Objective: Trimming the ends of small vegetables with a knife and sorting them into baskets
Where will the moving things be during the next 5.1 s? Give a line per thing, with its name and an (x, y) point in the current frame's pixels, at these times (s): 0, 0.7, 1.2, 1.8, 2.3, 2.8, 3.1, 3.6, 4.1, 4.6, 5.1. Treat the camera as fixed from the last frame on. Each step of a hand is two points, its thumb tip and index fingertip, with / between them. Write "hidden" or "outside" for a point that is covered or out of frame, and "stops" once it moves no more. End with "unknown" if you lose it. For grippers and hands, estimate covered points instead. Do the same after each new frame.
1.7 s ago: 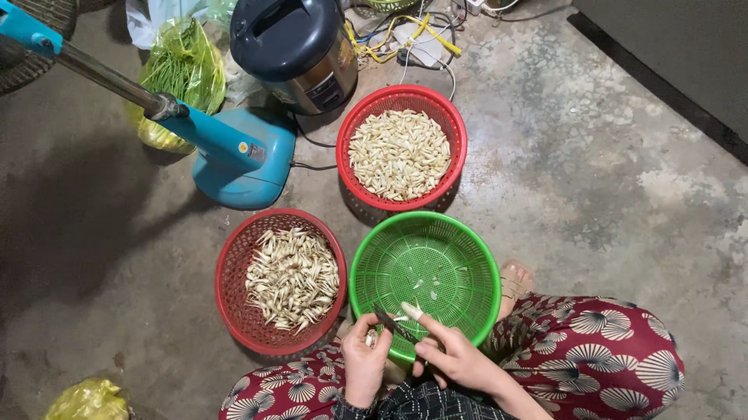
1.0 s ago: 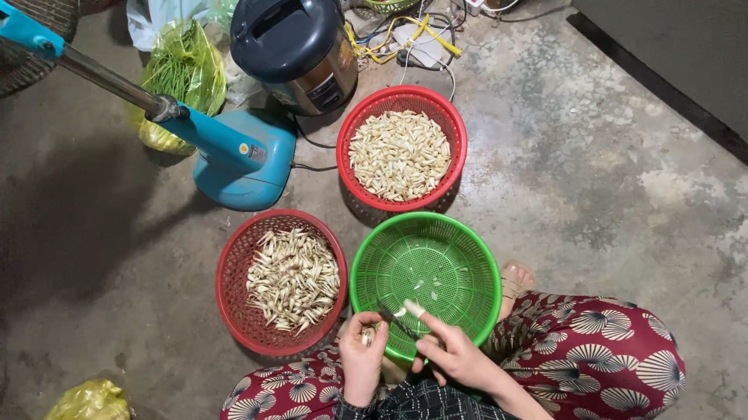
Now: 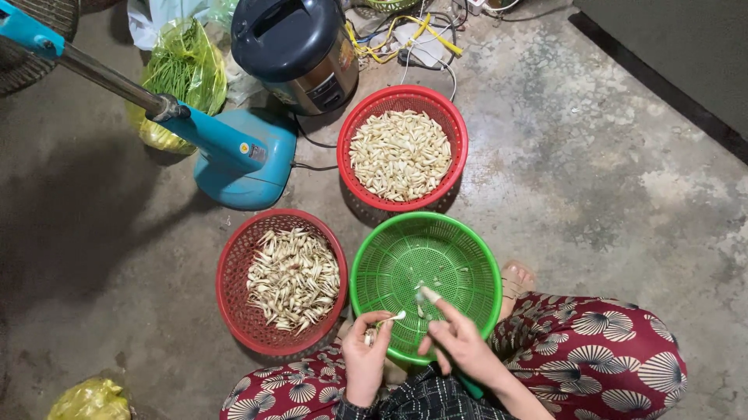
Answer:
knife with green handle: (444, 344) (426, 328) (476, 333) (456, 327) (433, 351) (423, 337) (424, 336) (422, 336) (439, 333) (423, 336) (423, 334)
handful of small white bulbs: (379, 328) (397, 322) (405, 301) (411, 283) (386, 316) (381, 326) (381, 325) (379, 328) (388, 326) (377, 329) (381, 330)
left hand: (390, 327)/(388, 318) (404, 321)/(407, 310) (400, 254)/(407, 252) (419, 294)/(416, 289) (393, 314)/(396, 313) (398, 325)/(395, 318) (399, 325)/(397, 321) (398, 328)/(396, 324) (403, 330)/(406, 321) (390, 325)/(391, 318) (395, 328)/(397, 322)
right hand: (435, 322)/(427, 288) (427, 332)/(416, 309) (472, 309)/(471, 283) (452, 315)/(444, 288) (430, 336)/(415, 305) (427, 347)/(412, 309) (427, 345)/(412, 310) (427, 346)/(413, 314) (432, 333)/(421, 303) (425, 345)/(411, 308) (425, 342)/(413, 316)

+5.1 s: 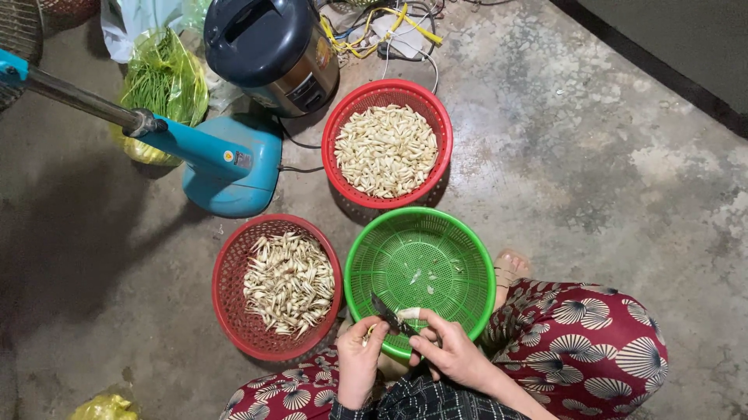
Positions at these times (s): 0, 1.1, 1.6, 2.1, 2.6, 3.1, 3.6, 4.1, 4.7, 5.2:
knife with green handle: (411, 333) (418, 337) (421, 337) (412, 337) (416, 340) (413, 334) (412, 339) (420, 336) (410, 341) (420, 347)
right hand: (414, 341)/(401, 316) (421, 335)/(407, 301) (422, 335)/(407, 303) (412, 345)/(411, 292) (417, 336)/(412, 290) (415, 341)/(417, 286) (414, 346)/(410, 292) (418, 335)/(405, 301) (414, 347)/(399, 307) (419, 331)/(406, 296)

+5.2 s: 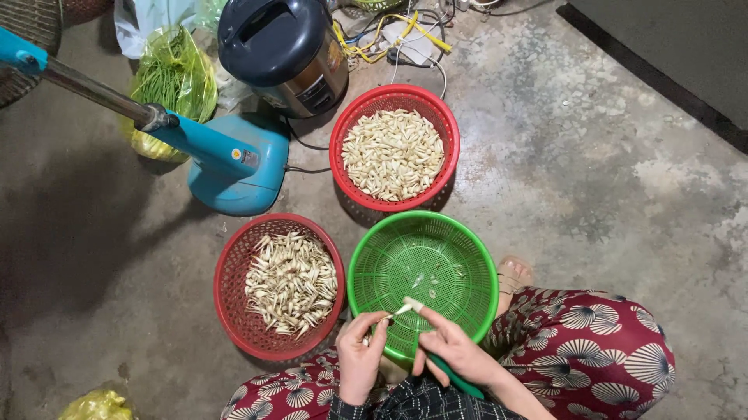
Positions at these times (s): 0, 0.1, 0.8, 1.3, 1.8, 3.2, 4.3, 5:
knife with green handle: (423, 348) (421, 343) (423, 342) (413, 340) (439, 337) (488, 309) (432, 336) (412, 349)
handful of small white bulbs: (372, 335) (372, 336) (374, 334) (372, 338) (377, 329) (393, 278) (390, 321) (382, 337)
left hand: (385, 326)/(390, 317) (387, 326)/(389, 319) (389, 327)/(390, 315) (388, 332)/(388, 318) (387, 326)/(387, 316) (395, 279)/(401, 272) (407, 326)/(412, 311) (397, 348)/(402, 327)
right hand: (423, 332)/(411, 297) (421, 338)/(407, 304) (423, 332)/(413, 294) (417, 346)/(407, 302) (429, 323)/(417, 295) (492, 299)/(492, 268) (433, 340)/(425, 298) (419, 353)/(403, 315)

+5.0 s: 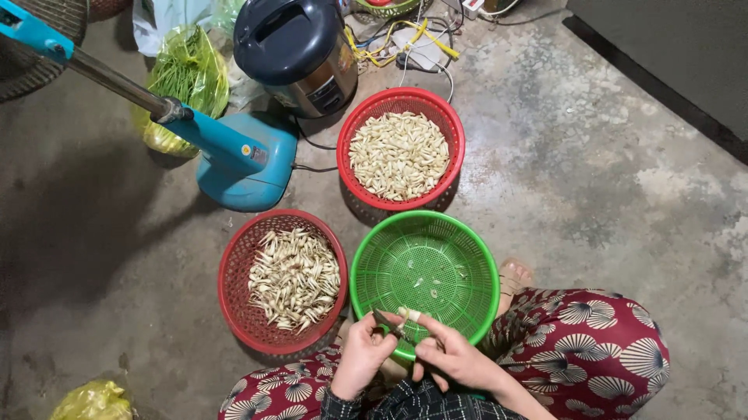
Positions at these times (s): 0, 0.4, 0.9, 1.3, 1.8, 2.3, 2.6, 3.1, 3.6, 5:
knife with green handle: (411, 342) (423, 347) (440, 337) (417, 335) (416, 330) (425, 344) (427, 346) (428, 338) (443, 325) (443, 328)
handful of small white bulbs: (381, 330) (381, 327) (389, 320) (393, 315) (393, 312) (397, 310) (394, 312) (395, 311) hidden (410, 301)
left hand: (396, 342)/(401, 321) (395, 333)/(394, 322) (391, 324)/(394, 315) (385, 315)/(389, 307) (393, 320)/(392, 305) (389, 317)/(394, 307) (380, 308)/(386, 300) (392, 308)/(402, 295) (421, 308)/(423, 310) (397, 316)/(395, 299)
right hand: (418, 345)/(402, 308) (427, 333)/(414, 299) (438, 316)/(421, 295) (419, 338)/(412, 296) (419, 338)/(411, 295) (426, 330)/(415, 291) (425, 330)/(414, 294) (425, 327)/(407, 306) (437, 309)/(431, 290) (443, 312)/(426, 301)

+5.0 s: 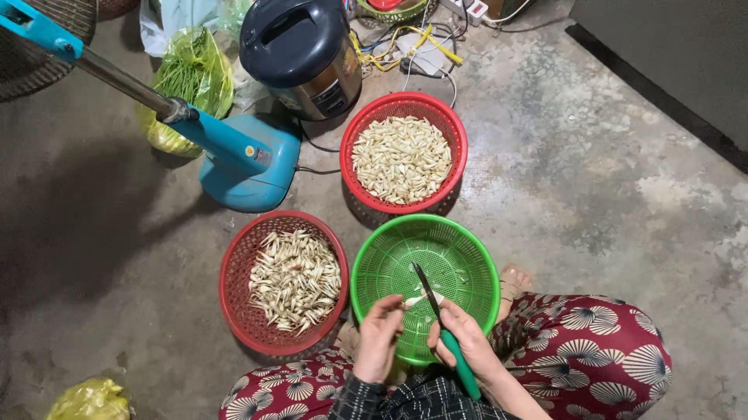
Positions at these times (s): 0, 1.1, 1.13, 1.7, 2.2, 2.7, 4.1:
knife with green handle: (444, 328) (428, 348) (428, 348) (426, 344) (435, 341) (413, 337) (418, 342)
handful of small white bulbs: (411, 301) (382, 325) (382, 325) (380, 329) (385, 325) stops
left hand: (398, 316)/(397, 299) (398, 326)/(398, 321) (398, 326)/(398, 321) (398, 331)/(398, 325) stops
right hand: (445, 311)/(428, 300) (426, 336)/(407, 315) (426, 336)/(407, 315) (426, 336)/(408, 317) (430, 324)/(421, 293) (416, 347)/(407, 308) (417, 341)/(412, 297)

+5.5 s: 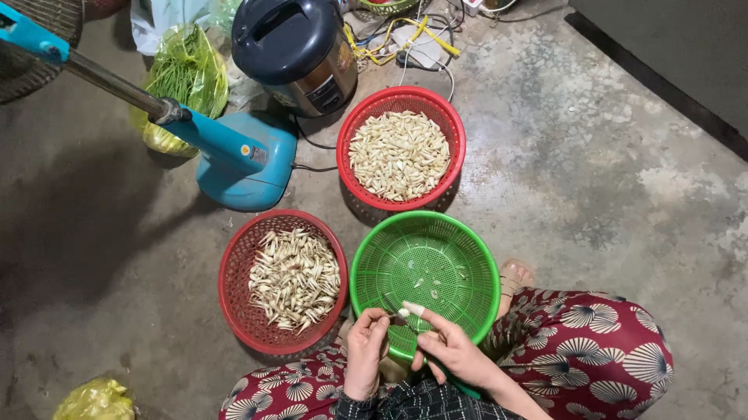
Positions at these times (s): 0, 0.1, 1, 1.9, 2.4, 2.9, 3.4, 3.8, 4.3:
knife with green handle: (421, 337) (421, 336) (426, 336) (426, 345) (427, 347) (426, 349) (426, 347) (442, 339) (427, 350)
handful of small white bulbs: (390, 320) (390, 320) (386, 325) (386, 328) (382, 330) stops
right hand: (421, 336)/(408, 304) (420, 339)/(406, 307) (424, 336)/(409, 312) (423, 335)/(405, 314) (425, 333)/(406, 315) (422, 334)/(411, 299) (422, 337)/(404, 315) (437, 318)/(425, 293) (422, 335)/(402, 312)

